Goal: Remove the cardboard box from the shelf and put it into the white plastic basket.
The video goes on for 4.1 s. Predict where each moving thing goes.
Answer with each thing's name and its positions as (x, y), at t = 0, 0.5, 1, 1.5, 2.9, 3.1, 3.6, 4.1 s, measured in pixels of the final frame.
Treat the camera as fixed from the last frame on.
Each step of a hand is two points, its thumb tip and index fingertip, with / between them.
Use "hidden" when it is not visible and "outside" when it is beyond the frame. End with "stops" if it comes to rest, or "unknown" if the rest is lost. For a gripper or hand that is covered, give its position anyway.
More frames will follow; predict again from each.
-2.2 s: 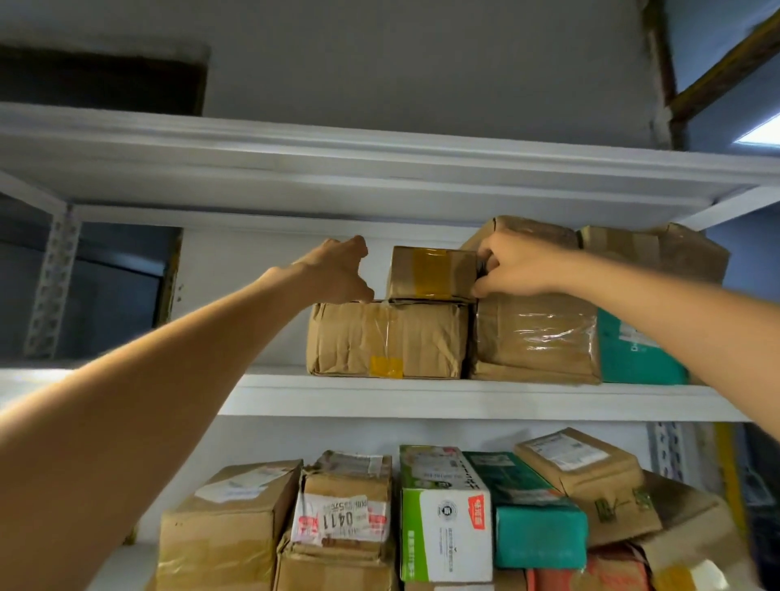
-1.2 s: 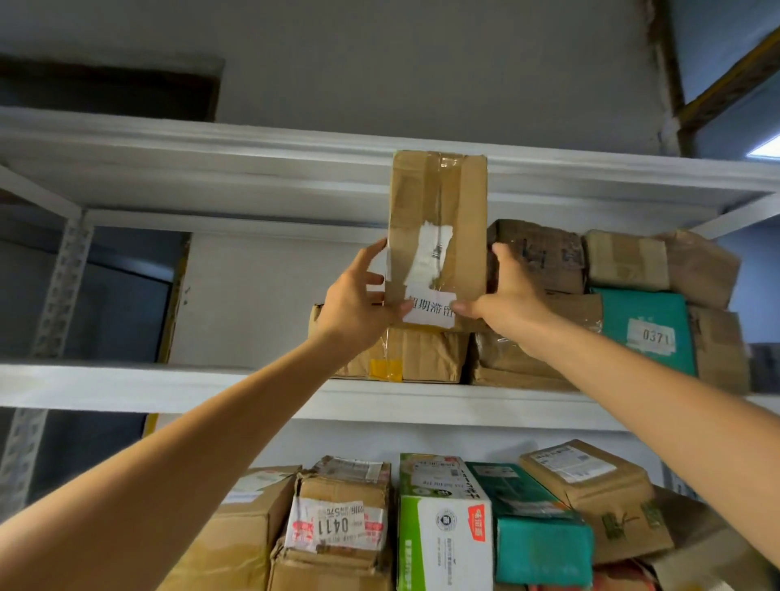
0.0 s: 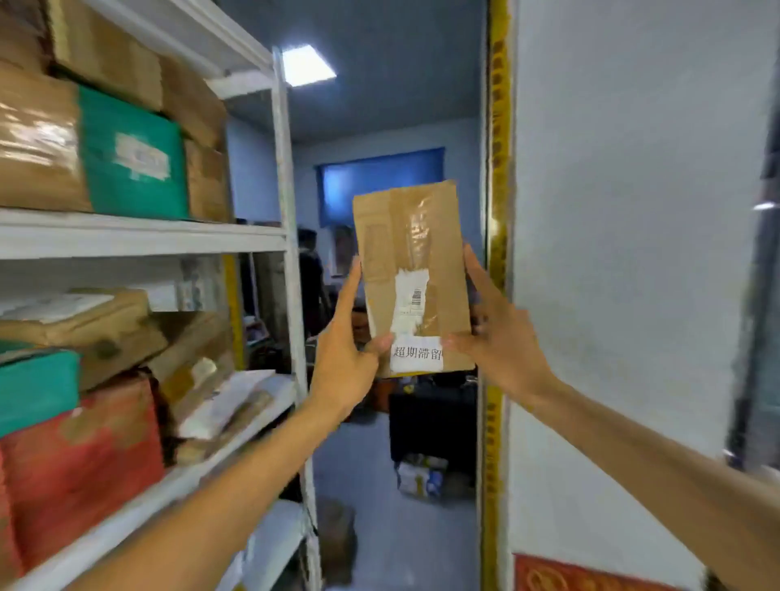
slim cardboard box with torn label: (412, 278) outside outside outside hidden hidden hidden outside
left hand: (388, 334)/(359, 260) (764, 476)/(735, 385) outside outside outside outside outside outside
right hand: (443, 338)/(469, 245) outside outside outside unknown

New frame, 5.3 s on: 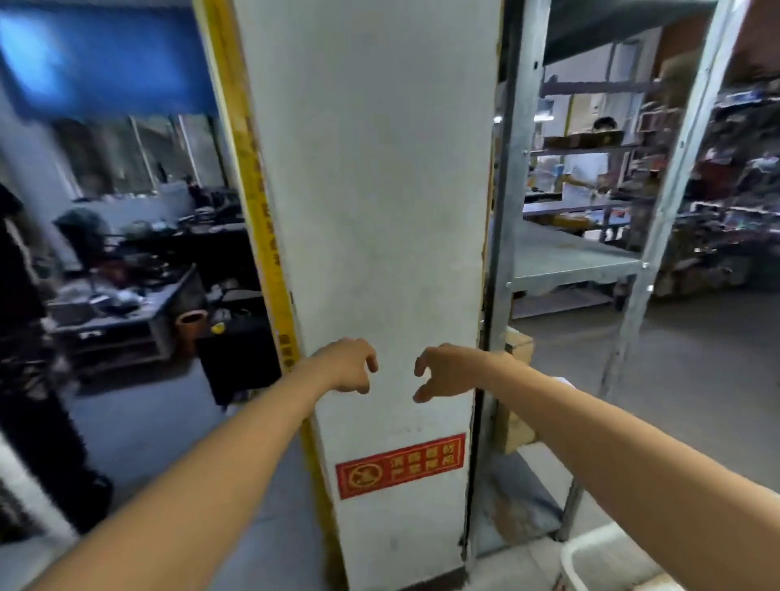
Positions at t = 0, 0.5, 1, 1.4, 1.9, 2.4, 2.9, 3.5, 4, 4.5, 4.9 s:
left hand: (367, 387)/(376, 368) outside unknown
right hand: (410, 395)/(415, 367) (45, 504)/(74, 443) unknown

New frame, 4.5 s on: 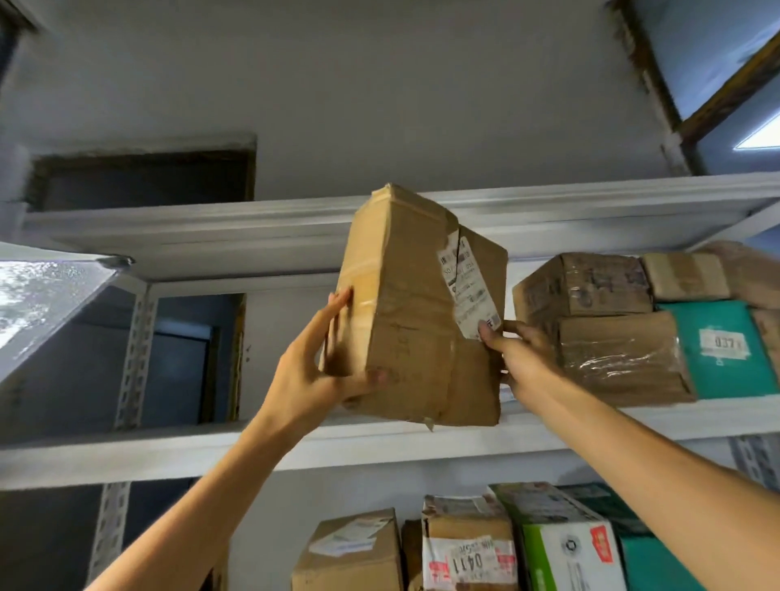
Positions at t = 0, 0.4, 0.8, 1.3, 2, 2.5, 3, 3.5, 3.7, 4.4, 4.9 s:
wide crumpled cardboard box with yellow tape: (417, 311) (369, 343) (367, 306) (350, 382) (282, 394) (284, 388) stops
left hand: (386, 378)/(351, 286) (298, 346)/(320, 347) (293, 328)/(309, 322) (303, 372)/(277, 334) (231, 390)/(226, 362) (359, 367)/(356, 353) (512, 393)/(513, 381) (570, 366)/(571, 357) (570, 340)/(559, 328) (591, 319)/(576, 255) (608, 327)/(583, 260)
right hand: (474, 325)/(481, 326) (441, 357)/(434, 282) (413, 251)/(428, 260) (398, 389)/(413, 330) (316, 384)/(334, 360) (391, 394)/(404, 375) (613, 392)/(618, 375) (675, 354)/(673, 347) (688, 331)/(689, 326) (681, 307)/(692, 297) (668, 302)/(669, 287)

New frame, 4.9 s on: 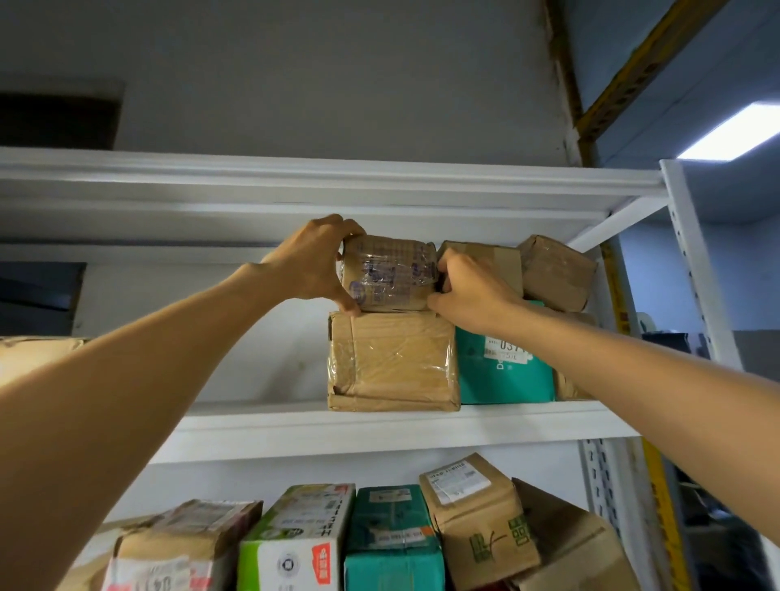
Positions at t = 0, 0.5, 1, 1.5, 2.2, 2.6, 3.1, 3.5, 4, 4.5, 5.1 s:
cardboard box with purple print: (389, 273) (385, 258) (375, 265) (377, 248) (419, 312) outside hidden hidden hidden hidden hidden
left hand: (365, 319)/(365, 241) (359, 305)/(353, 222) (353, 231)/(333, 236) (343, 314)/(335, 248) (380, 400)/(325, 304) outside/(627, 358) unknown
right hand: (427, 294)/(432, 277) (409, 221)/(416, 231) (387, 240)/(392, 257) (389, 312)/(396, 229) (427, 387)/(438, 255) outside unknown

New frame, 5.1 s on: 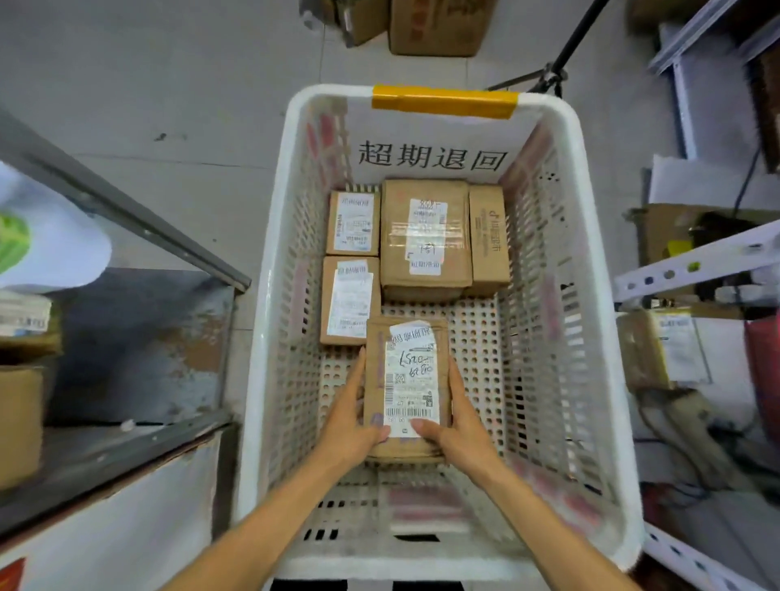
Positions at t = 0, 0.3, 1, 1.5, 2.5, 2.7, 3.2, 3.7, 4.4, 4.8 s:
cardboard box with purple print: (407, 388) (417, 386) (348, 409) (346, 430) hidden hidden hidden hidden hidden hidden
left hand: (387, 427)/(371, 349) (399, 420)/(377, 353) (364, 443)/(348, 403) (353, 388)/(357, 364) unknown
right hand: (411, 421)/(440, 352) (422, 419)/(449, 354) (364, 435)/(374, 381) (376, 388)/(383, 357) unknown

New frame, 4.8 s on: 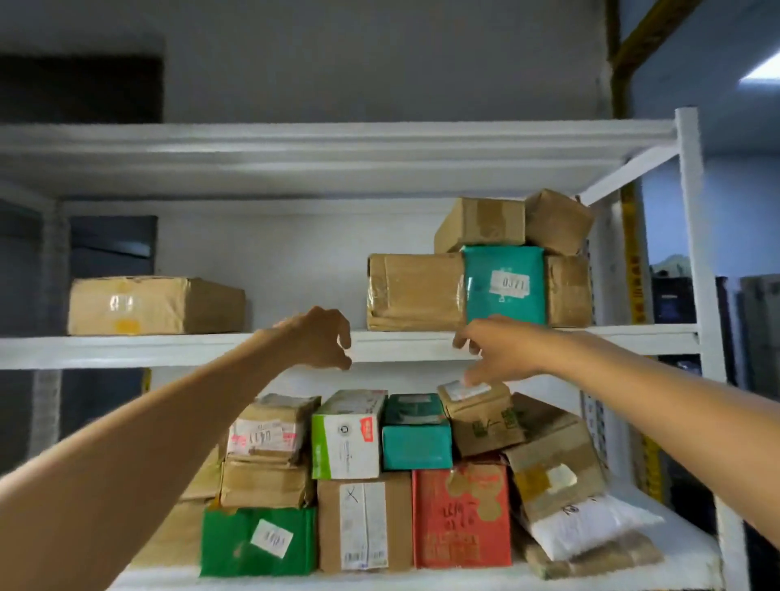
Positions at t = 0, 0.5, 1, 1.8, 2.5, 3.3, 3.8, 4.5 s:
cardboard box with clear tape and handwritten numbers: (416, 291) (410, 291) (370, 294) (288, 272) (282, 236) (243, 247) (258, 233) (265, 293)
left hand: (352, 365)/(349, 348) (374, 301)/(369, 255) (346, 243)/(336, 262) (273, 290)/(266, 272) (246, 292)/(215, 211) (198, 257)/(233, 248) (228, 246)/(226, 214) (246, 310)/(224, 243)
right hand: (455, 380)/(449, 342) (446, 295)/(461, 272) (386, 270)/(427, 232) (280, 291)/(316, 262) (331, 256)/(331, 242) (285, 293)/(292, 215) (296, 228)/(307, 218) (294, 310)/(315, 259)

